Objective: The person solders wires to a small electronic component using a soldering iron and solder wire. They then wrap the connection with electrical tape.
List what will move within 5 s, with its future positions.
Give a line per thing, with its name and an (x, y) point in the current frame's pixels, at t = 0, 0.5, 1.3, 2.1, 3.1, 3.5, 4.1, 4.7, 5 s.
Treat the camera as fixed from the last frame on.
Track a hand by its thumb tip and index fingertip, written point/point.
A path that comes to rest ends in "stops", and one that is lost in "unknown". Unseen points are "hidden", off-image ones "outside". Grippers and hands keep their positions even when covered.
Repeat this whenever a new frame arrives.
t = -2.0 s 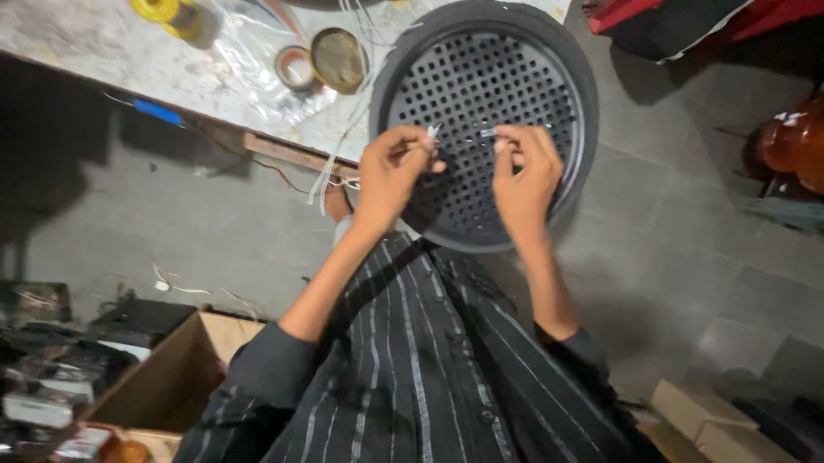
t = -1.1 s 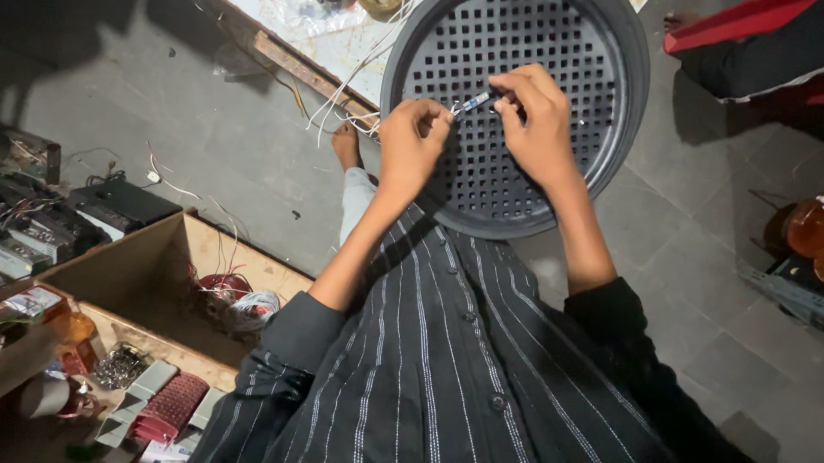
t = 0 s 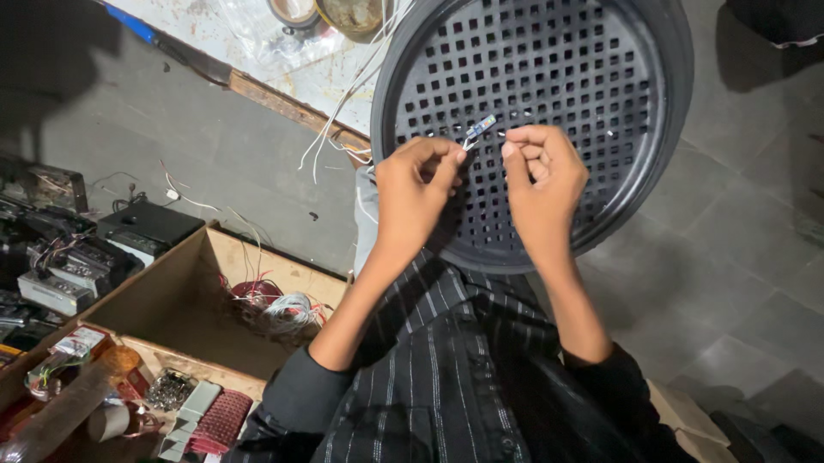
small blue circuit board: (482, 126) (482, 126) (483, 123) hidden hidden hidden (606, 94) stops
white wire cable: (462, 148) (464, 149) (473, 164) hidden hidden hidden (438, 251) stops
blue-handled soldering iron: (127, 21) (127, 21) (127, 21) (127, 21) (82, 62) (85, 15) (561, 134) (451, 121) (367, 95)
left hand: (460, 152)/(458, 152) (462, 153)/(455, 147) (454, 144)/(446, 142) (443, 143)/(442, 122) (460, 165)/(449, 164) (444, 213)/(432, 174) (277, 73)/(223, 35) (175, 5)/outside outside
right hand: (508, 145)/(511, 136) (511, 141)/(514, 134) (503, 130)/(501, 111) (218, 59)/(185, 45) (134, 88)/(117, 87) (124, 80)/(67, 17) (623, 182)/(599, 160) (480, 134)/(475, 101) (387, 100)/(380, 81)

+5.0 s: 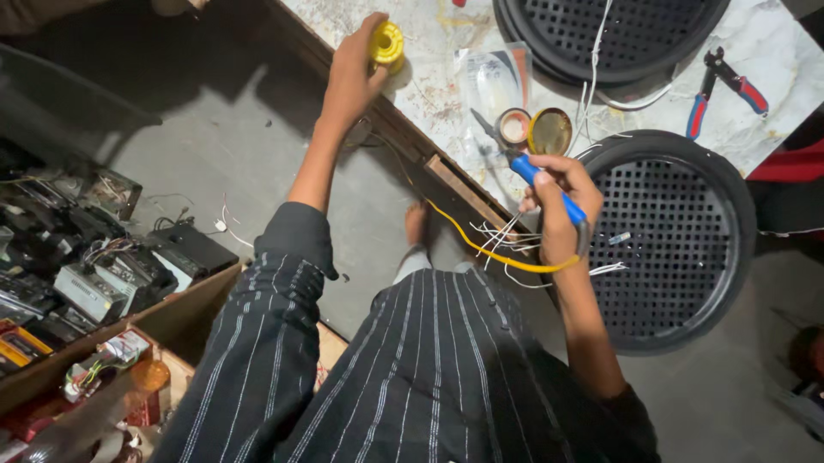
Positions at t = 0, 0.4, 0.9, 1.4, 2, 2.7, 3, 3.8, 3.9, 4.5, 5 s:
white wire cable: (603, 270) (603, 270) (603, 270) (603, 270) (603, 270) (603, 270) (603, 270) (603, 270) (603, 270) (738, 270) (718, 254)
blue-handled soldering iron: (525, 167) (489, 149) (498, 149) (497, 149) (496, 150) (477, 132) (495, 127) (759, 439) (785, 462) outside outside
yellow solder wire spool: (386, 45) (401, 37) stops
left hand: (385, 68)/(383, 15) (408, 122)/(423, 79) (413, 124)/(425, 82) (412, 126)/(425, 83) (413, 126)/(414, 88) (450, 146)/(441, 139) (443, 149)/(437, 144) (618, 246)/(608, 244) (665, 286)/(658, 271) (667, 264)/(663, 257) (656, 258)/(650, 256)
right hand: (541, 174)/(534, 163) (501, 146)/(493, 141) (508, 142)/(501, 138) (507, 146)/(501, 143) (506, 143)/(500, 140) (481, 122)/(479, 124) (506, 116)/(500, 117) outside/(767, 457) outside outside outside/(817, 378)

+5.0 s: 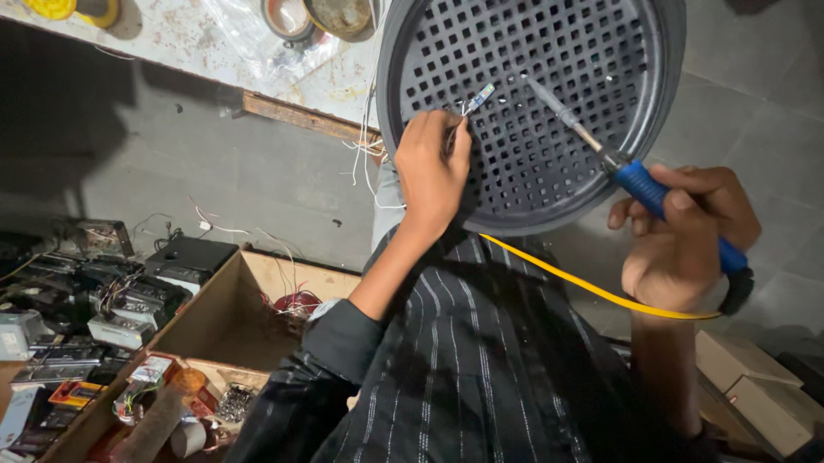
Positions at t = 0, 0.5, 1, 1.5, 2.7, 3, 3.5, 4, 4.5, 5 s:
blue-handled soldering iron: (641, 184) (649, 180) (643, 178) (609, 180) (554, 168) (547, 168) (545, 167) (543, 166) stops
right hand: (671, 195)/(655, 191) (685, 188)/(665, 184) (677, 187)/(657, 183) (640, 180)/(624, 182) (569, 166)/(564, 166) (562, 164)/(559, 167) (559, 164)/(555, 165) (561, 164)/(553, 165) (558, 161)/(551, 164) (551, 157)/(549, 165)

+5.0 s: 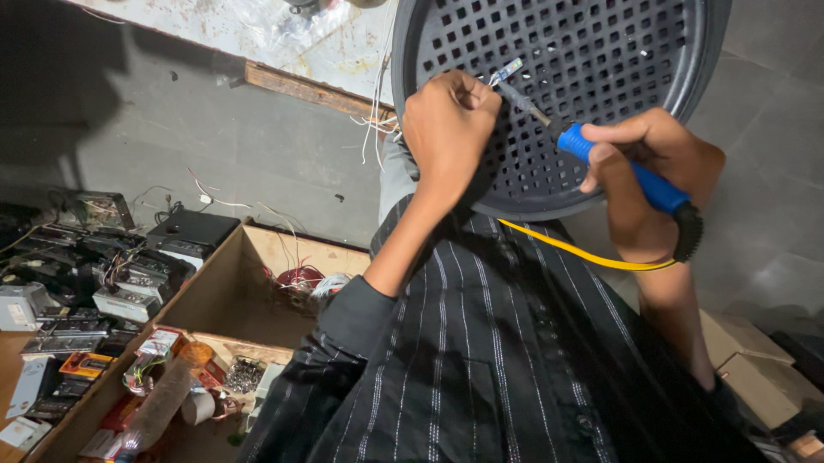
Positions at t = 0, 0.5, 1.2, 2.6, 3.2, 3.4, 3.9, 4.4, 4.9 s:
small blue circuit board: (509, 69) (508, 73) (515, 74) (530, 73) (525, 71) (523, 69) (515, 67) stops
white wire cable: (492, 82) (492, 84) (497, 85) (512, 87) (508, 85) (507, 83) (498, 81) stops
blue-handled soldering iron: (582, 144) (584, 144) (585, 145) (594, 153) (589, 150) (587, 147) (586, 146) (603, 153) (635, 160)
left hand: (486, 95)/(480, 97) (486, 94)/(480, 97) (488, 94)/(482, 96) (506, 94)/(499, 95) (503, 93)/(494, 95) (500, 91)/(494, 94) (493, 90)/(488, 95) stops
right hand: (596, 137)/(593, 145) (600, 139)/(597, 143) (602, 140)/(597, 147) (611, 155)/(605, 157) (607, 148)/(603, 151) (605, 145)/(599, 146) (603, 141)/(602, 138) (622, 150)/(621, 145) (669, 158)/(661, 154)

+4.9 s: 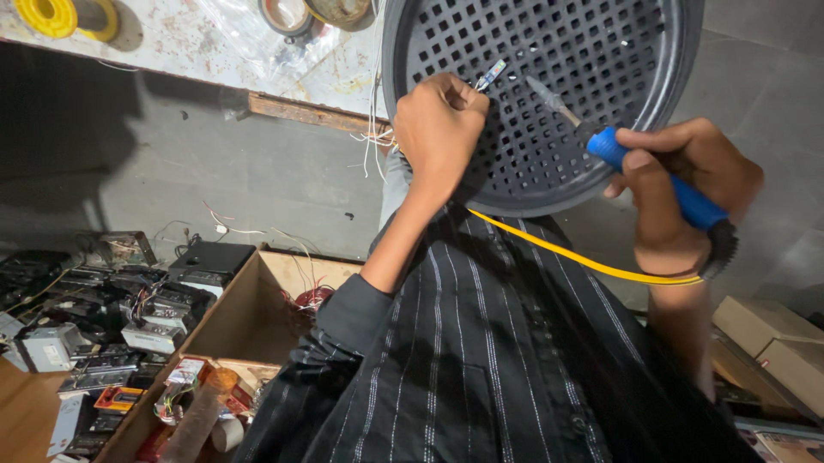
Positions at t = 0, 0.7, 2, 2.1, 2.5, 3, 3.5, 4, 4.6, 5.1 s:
small blue circuit board: (492, 73) (495, 72) (502, 122) (504, 122) (506, 118) (504, 115) (488, 110) (479, 109) (478, 117) (470, 103)
white wire cable: (478, 87) (480, 86) (481, 133) (483, 134) (491, 130) (494, 124) (476, 125) (466, 122) (463, 127) (456, 117)
blue-handled soldering iron: (610, 149) (615, 149) (563, 64) (564, 62) (562, 59) (550, 56) (647, 71) (653, 49) (642, 45) outside
left hand: (473, 97)/(468, 101) (475, 96)/(469, 99) (471, 142)/(471, 142) (476, 145)/(472, 143) (480, 138)/(475, 142) (484, 127)/(479, 133) (470, 126)/(467, 128) (462, 126)/(453, 123) (455, 136)/(455, 123) (447, 118)/(438, 111)
right hand: (641, 144)/(635, 141) (644, 144)/(638, 140) (514, 121)/(535, 110) (516, 119)/(536, 110) (516, 121)/(534, 108) (513, 114)/(524, 98) (591, 117)/(616, 105) (597, 98)/(618, 99) (592, 96)/(609, 99) (403, 9)/outside

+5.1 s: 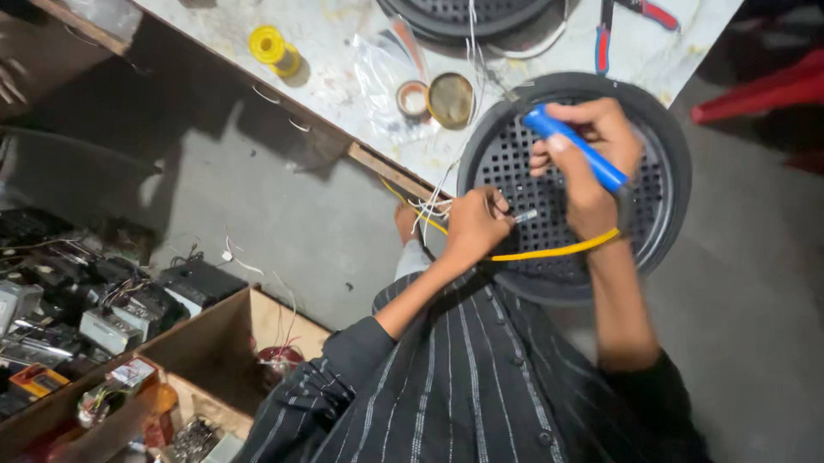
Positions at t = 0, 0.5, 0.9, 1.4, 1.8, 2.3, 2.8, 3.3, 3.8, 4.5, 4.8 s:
blue-handled soldering iron: (546, 126) (378, 90) (366, 104) (381, 107) (385, 108) (385, 108) (435, 99) (651, 252) (640, 257) (574, 251) (571, 250)
left hand: (505, 219)/(499, 212) (512, 213)/(498, 211) (517, 201)/(504, 190) (521, 208)/(508, 191) (520, 210)/(507, 192) (521, 212)/(507, 192) (514, 204)/(509, 203) (511, 211)/(510, 212) stops
right hand: (555, 134)/(554, 116) (373, 73)/(377, 83) (358, 87)/(366, 94) (378, 92)/(388, 100) (385, 94)/(393, 101) (386, 92)/(394, 99) (440, 78)/(442, 86) (687, 256)/(666, 261) (668, 262)/(653, 267) (588, 248)/(587, 252) (585, 247)/(584, 251)

